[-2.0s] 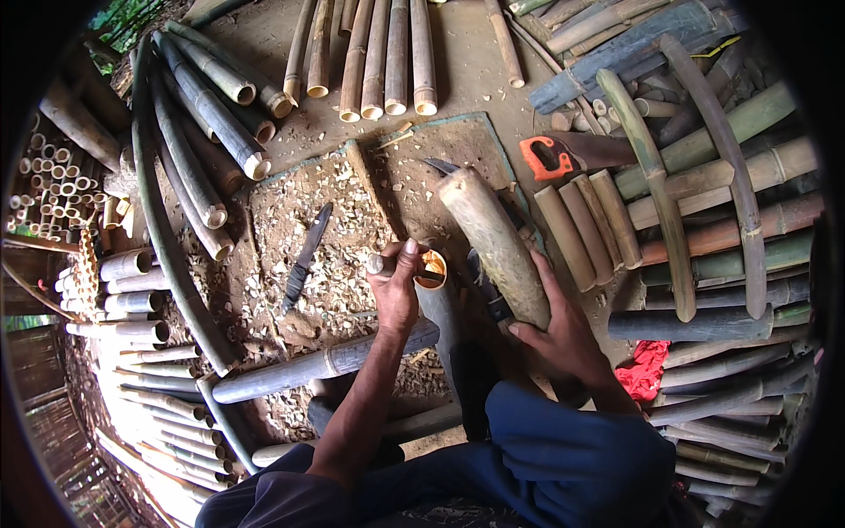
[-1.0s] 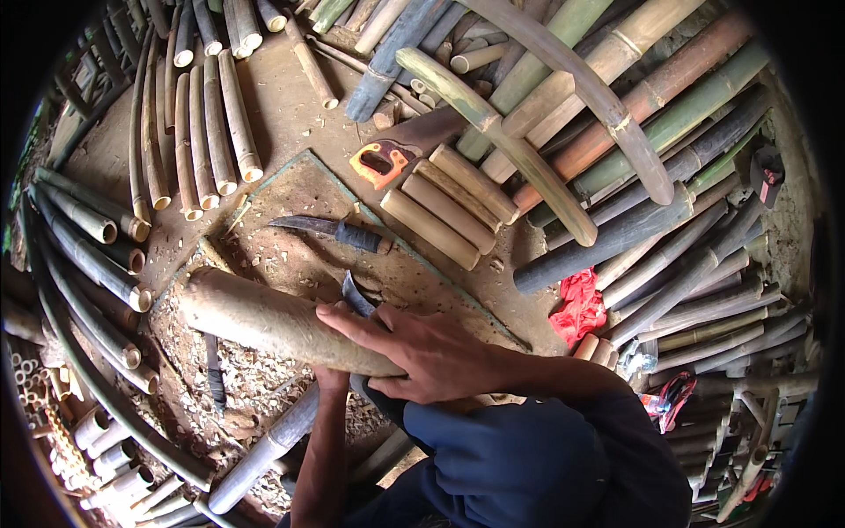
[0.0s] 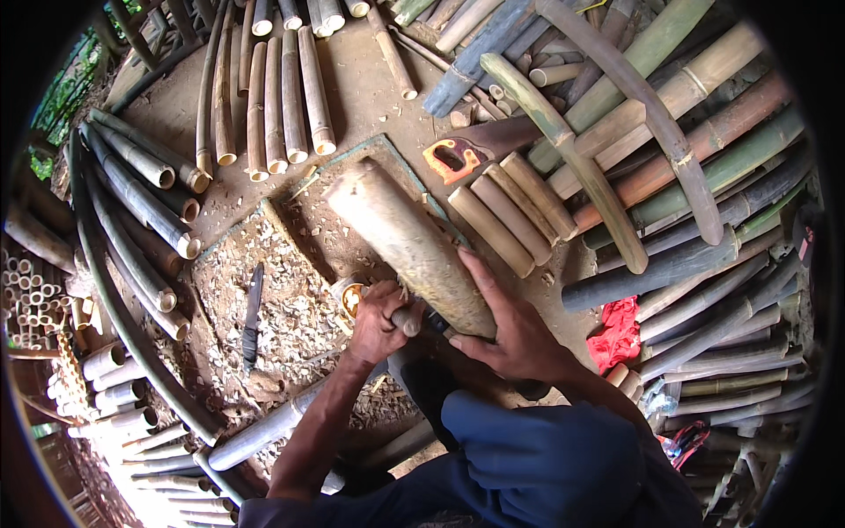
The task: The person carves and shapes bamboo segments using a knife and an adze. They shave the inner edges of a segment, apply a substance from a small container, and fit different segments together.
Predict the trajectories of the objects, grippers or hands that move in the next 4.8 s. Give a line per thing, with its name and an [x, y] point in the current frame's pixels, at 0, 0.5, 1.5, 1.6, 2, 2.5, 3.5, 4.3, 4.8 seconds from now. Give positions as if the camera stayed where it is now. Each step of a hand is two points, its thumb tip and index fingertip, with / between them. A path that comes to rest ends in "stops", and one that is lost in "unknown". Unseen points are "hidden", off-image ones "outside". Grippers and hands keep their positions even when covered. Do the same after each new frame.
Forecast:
thick pale wooden mallet club: [409, 248] [392, 253] [509, 315] [522, 314] [531, 318] [510, 323] stops
wooden-handled metal chisel: [401, 318] [408, 314] [332, 315] [325, 315] [300, 315] stops
left hand: [418, 313]/[416, 304] [424, 309]/[416, 300] [292, 302]/[277, 284] [300, 298]/[289, 278] [358, 342]/[363, 292] [359, 337]/[369, 308] [342, 291]/[347, 289] [358, 332]/[365, 298] [362, 323]/[369, 316]
right hand: [461, 340]/[471, 249] [466, 353]/[477, 269] [508, 372]/[533, 337] [508, 370]/[533, 335] [505, 371]/[531, 337] [508, 371]/[532, 336] stops

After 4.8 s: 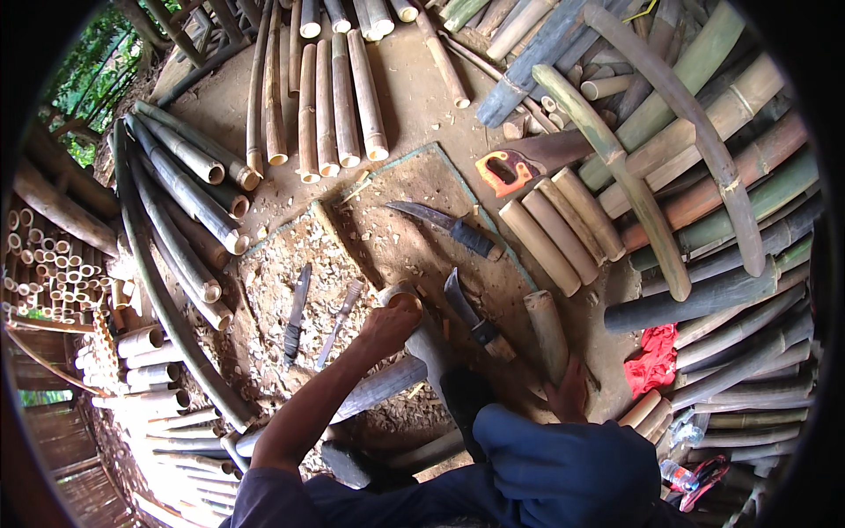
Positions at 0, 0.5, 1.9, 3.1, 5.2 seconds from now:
long dark green bamboo pole: [147, 284] [147, 284] [151, 285] [245, 250] [218, 237]
left hand: [402, 329]/[409, 322] [336, 269]/[330, 245] [211, 343]/[174, 346] [352, 279]/[351, 254] [91, 147]/[115, 118]
right hand: [547, 385]/[573, 352] [546, 388]/[573, 353] [549, 387]/[574, 355] [425, 329]/[426, 275] [401, 336]/[394, 289]

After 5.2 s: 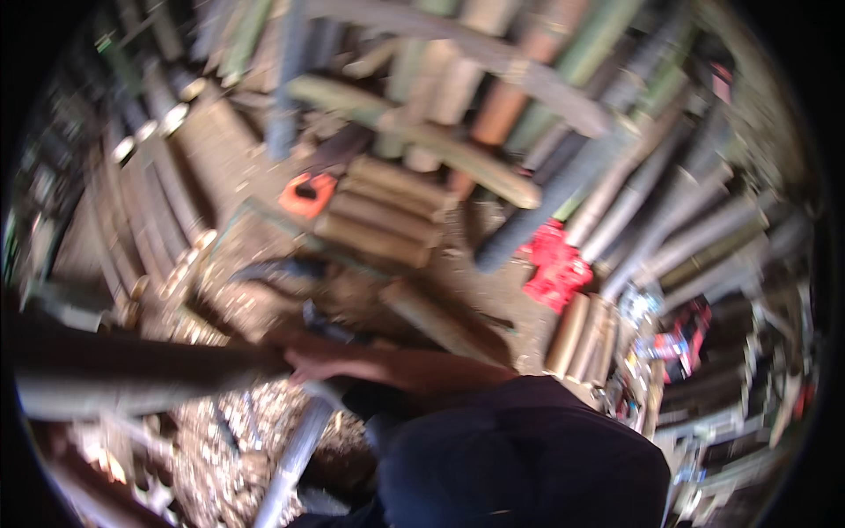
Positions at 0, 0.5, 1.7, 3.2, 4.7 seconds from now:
long dark green bamboo pole: [119, 372] [102, 370] [141, 422] [169, 457] [90, 476]
right hand: [297, 381]/[271, 346] [290, 365]/[251, 323] [386, 309]/[349, 248] [262, 356]/[206, 300] [354, 388]/[334, 330]

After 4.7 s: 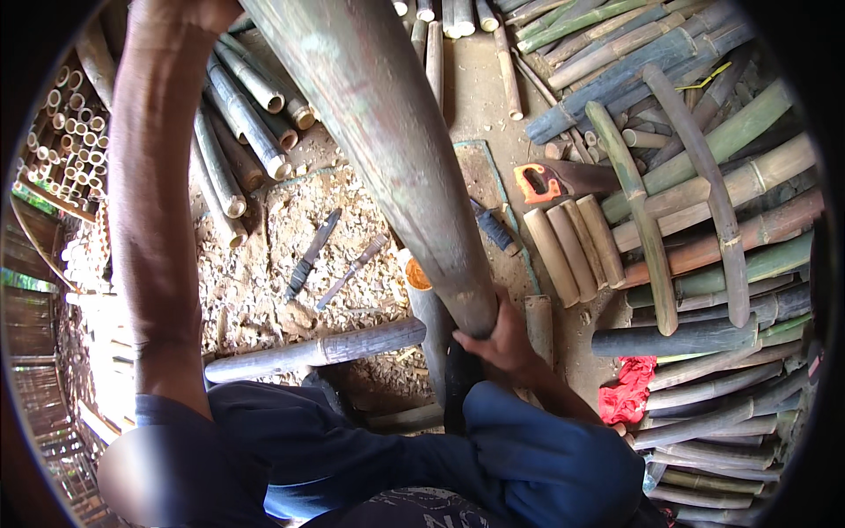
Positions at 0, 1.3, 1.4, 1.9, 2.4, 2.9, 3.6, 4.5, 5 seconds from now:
long dark green bamboo pole: [370, 119] [257, 195] [252, 198] [194, 190] [206, 250] stops
hooked carving knife with black-banded wooden handle: [468, 308] [468, 308] [468, 308] [468, 302] [456, 272] [451, 264] [414, 221] [436, 274] [461, 332]
right hand: [457, 338]/[482, 282] [335, 329]/[348, 291] [327, 327]/[335, 285] [469, 323]/[482, 298] [477, 315]/[478, 295] [477, 270]/[479, 254] [424, 238]/[425, 233] [479, 271]/[465, 262] [469, 340]/[456, 316]

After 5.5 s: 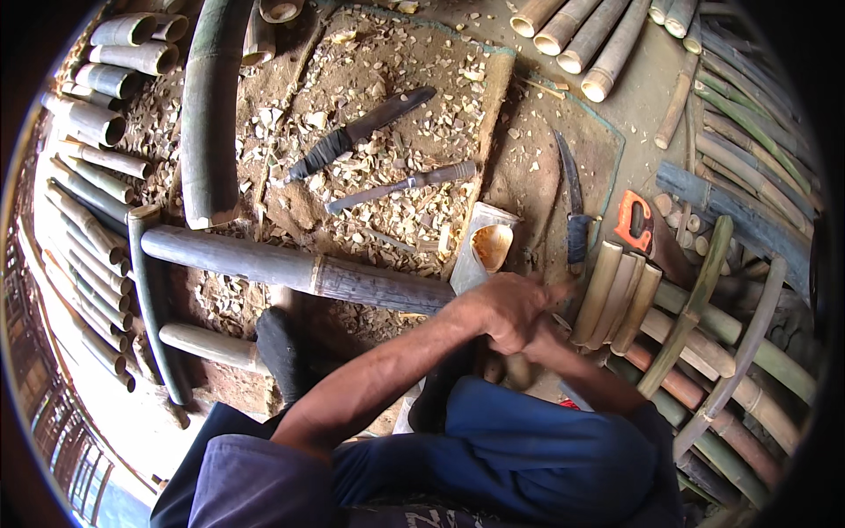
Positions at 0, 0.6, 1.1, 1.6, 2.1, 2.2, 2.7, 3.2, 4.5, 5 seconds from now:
hooked carving knife with black-banded wooden handle: [508, 337] [489, 338] [491, 335] [452, 318] [463, 317] [472, 324] [474, 324] [437, 296] [477, 271] [524, 257]
left hand: [508, 338]/[563, 292] [485, 345]/[538, 320] [495, 329]/[539, 285] [416, 363]/[410, 320] [434, 363]/[419, 329] [456, 374]/[434, 341] [472, 374]/[445, 343] [424, 338]/[406, 310] [453, 304]/[453, 297] [550, 284]/[598, 256]
right hand: [492, 337]/[494, 295] [477, 328]/[481, 296] [475, 303]/[477, 279] [484, 284]/[460, 292] [486, 283]/[466, 296] [490, 281]/[474, 297] [493, 275]/[477, 294] [458, 255]/[449, 265] [487, 261]/[463, 254] [544, 262]/[555, 249]

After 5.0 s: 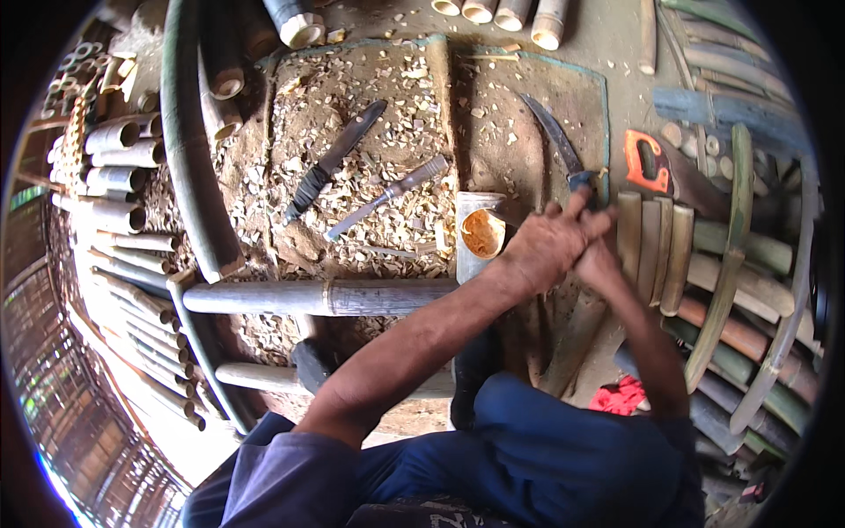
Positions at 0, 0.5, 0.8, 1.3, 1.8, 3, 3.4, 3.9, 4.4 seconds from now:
hooked carving knife with black-banded wooden handle: [528, 235] [503, 223] [498, 224] [505, 230] [522, 306] [414, 260] [474, 314] [445, 305] [429, 263]
left hand: [559, 257]/[603, 213] [542, 233]/[567, 165] [542, 224]/[571, 151] [556, 251]/[552, 169] [528, 311]/[567, 265] [388, 296]/[395, 270] [449, 349]/[434, 327] [430, 339]/[422, 318] [404, 290]/[391, 272]
right hand: [555, 235]/[563, 219] [539, 209]/[542, 198] [541, 196]/[546, 189] [546, 242]/[540, 228] [515, 302]/[510, 268] [457, 249]/[438, 264] [483, 276]/[469, 293] [472, 269]/[455, 288] [463, 237]/[441, 246]

